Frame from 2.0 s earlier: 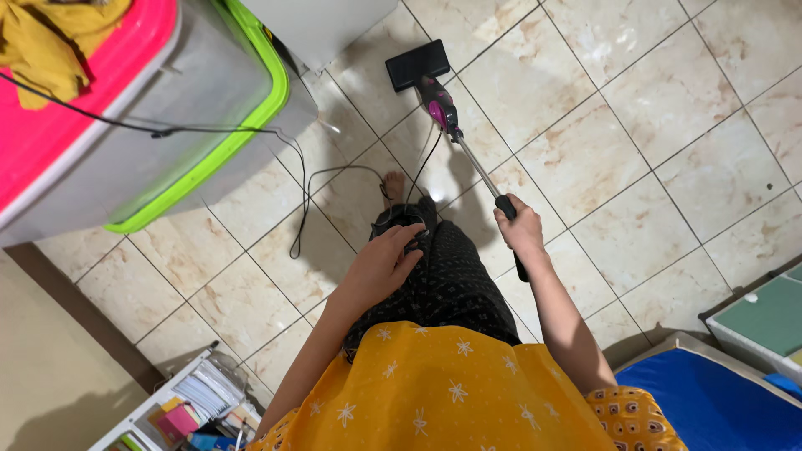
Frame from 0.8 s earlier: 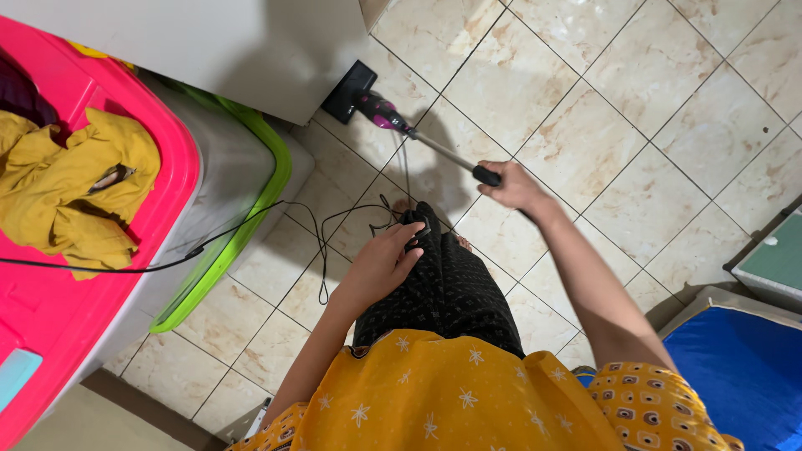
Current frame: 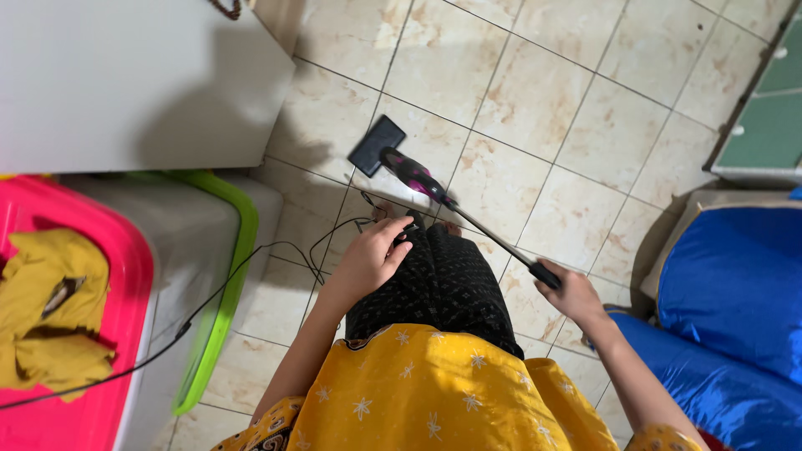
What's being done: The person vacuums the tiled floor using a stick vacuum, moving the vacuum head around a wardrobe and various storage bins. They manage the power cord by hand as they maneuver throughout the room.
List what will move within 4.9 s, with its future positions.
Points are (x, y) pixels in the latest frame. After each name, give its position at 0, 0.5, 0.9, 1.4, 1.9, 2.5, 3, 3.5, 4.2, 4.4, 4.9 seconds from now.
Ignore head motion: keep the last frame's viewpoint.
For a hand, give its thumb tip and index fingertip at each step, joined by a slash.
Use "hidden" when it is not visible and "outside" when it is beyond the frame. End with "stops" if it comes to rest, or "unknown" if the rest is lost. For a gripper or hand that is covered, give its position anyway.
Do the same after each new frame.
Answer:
purple and black stick vacuum: (432, 189) (467, 184) (452, 109) (456, 79) (435, 77) (355, 25) (306, 29) outside outside outside outside
black power cord: (309, 256) (321, 251) (319, 229) (324, 174) (341, 161) (310, 168) (294, 186) (281, 103) (283, 48) (282, 38) (264, 100)
left hand: (411, 245)/(412, 218) (417, 234)/(422, 209) (404, 221)/(405, 194) (418, 153)/(415, 124) (445, 122)/(438, 95) (389, 118)/(381, 114) (286, 169)/(278, 164) (252, 131)/(241, 128) (269, 33)/(258, 31) (277, 19)/(267, 17) outside
right hand: (537, 285)/(540, 260) (530, 294)/(538, 279) (512, 208)/(519, 194) (539, 172)/(537, 162) (535, 155)/(533, 135) (388, 105)/(396, 94) (264, 140)/(294, 127) (335, 113)/(331, 113) (377, 96)/(369, 93) (376, 78)/(367, 78) outside

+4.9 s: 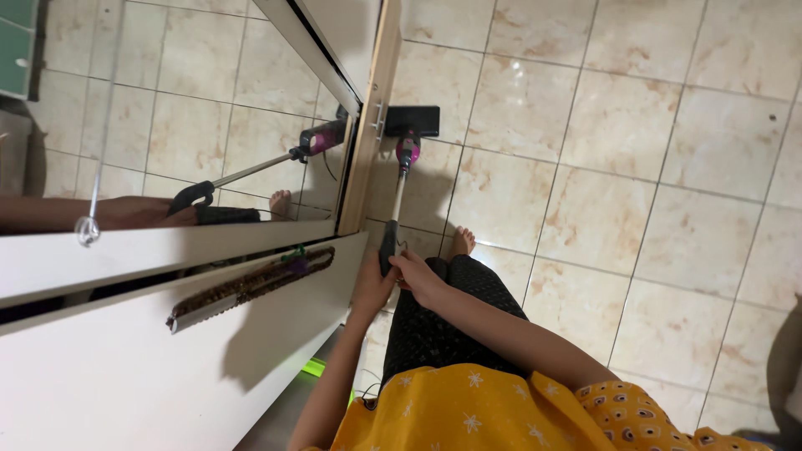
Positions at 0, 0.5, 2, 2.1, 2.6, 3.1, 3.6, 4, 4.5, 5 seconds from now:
purple and black stick vacuum: (406, 162) (407, 152) (439, 119) (444, 142) (487, 235) (498, 249) (507, 174) (505, 139) (503, 142) (505, 148)
black power cord: (371, 388) (373, 366) (462, 199) (470, 224) (497, 307) (452, 270) (471, 253) (488, 203) (502, 208) (475, 195)
left hand: (398, 265)/(387, 257) (380, 263)/(367, 251) (388, 234)/(383, 242) (389, 232)/(382, 241) (427, 271)/(422, 271) (422, 238)/(418, 240) (431, 241)/(424, 246) (476, 261)/(482, 261) (496, 267)/(513, 262) (499, 272)/(510, 268)
right hand: (392, 258)/(397, 252) (383, 253)/(385, 258) (488, 208)/(491, 222) (500, 237)/(505, 252) (565, 364)/(579, 365) (529, 391)/(535, 397) (528, 275)/(541, 275) (512, 213)/(522, 210) (522, 205)/(531, 215) (536, 204)/(543, 198)

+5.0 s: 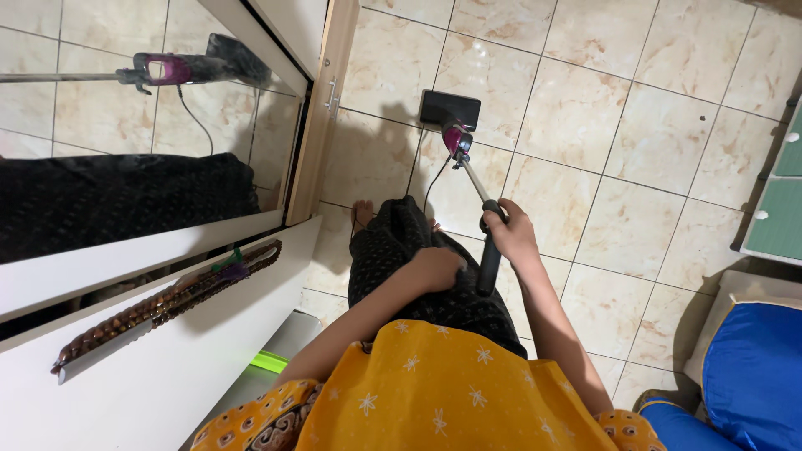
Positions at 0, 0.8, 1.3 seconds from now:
purple and black stick vacuum: (460, 149) (481, 135) (445, 48)
black power cord: (429, 194) (379, 192) (384, 137)
left hand: (450, 274)/(462, 270) (317, 228)/(314, 246) (355, 150)/(342, 178)
right hand: (488, 211)/(496, 202) (529, 223)/(530, 226) (478, 137)/(482, 144)

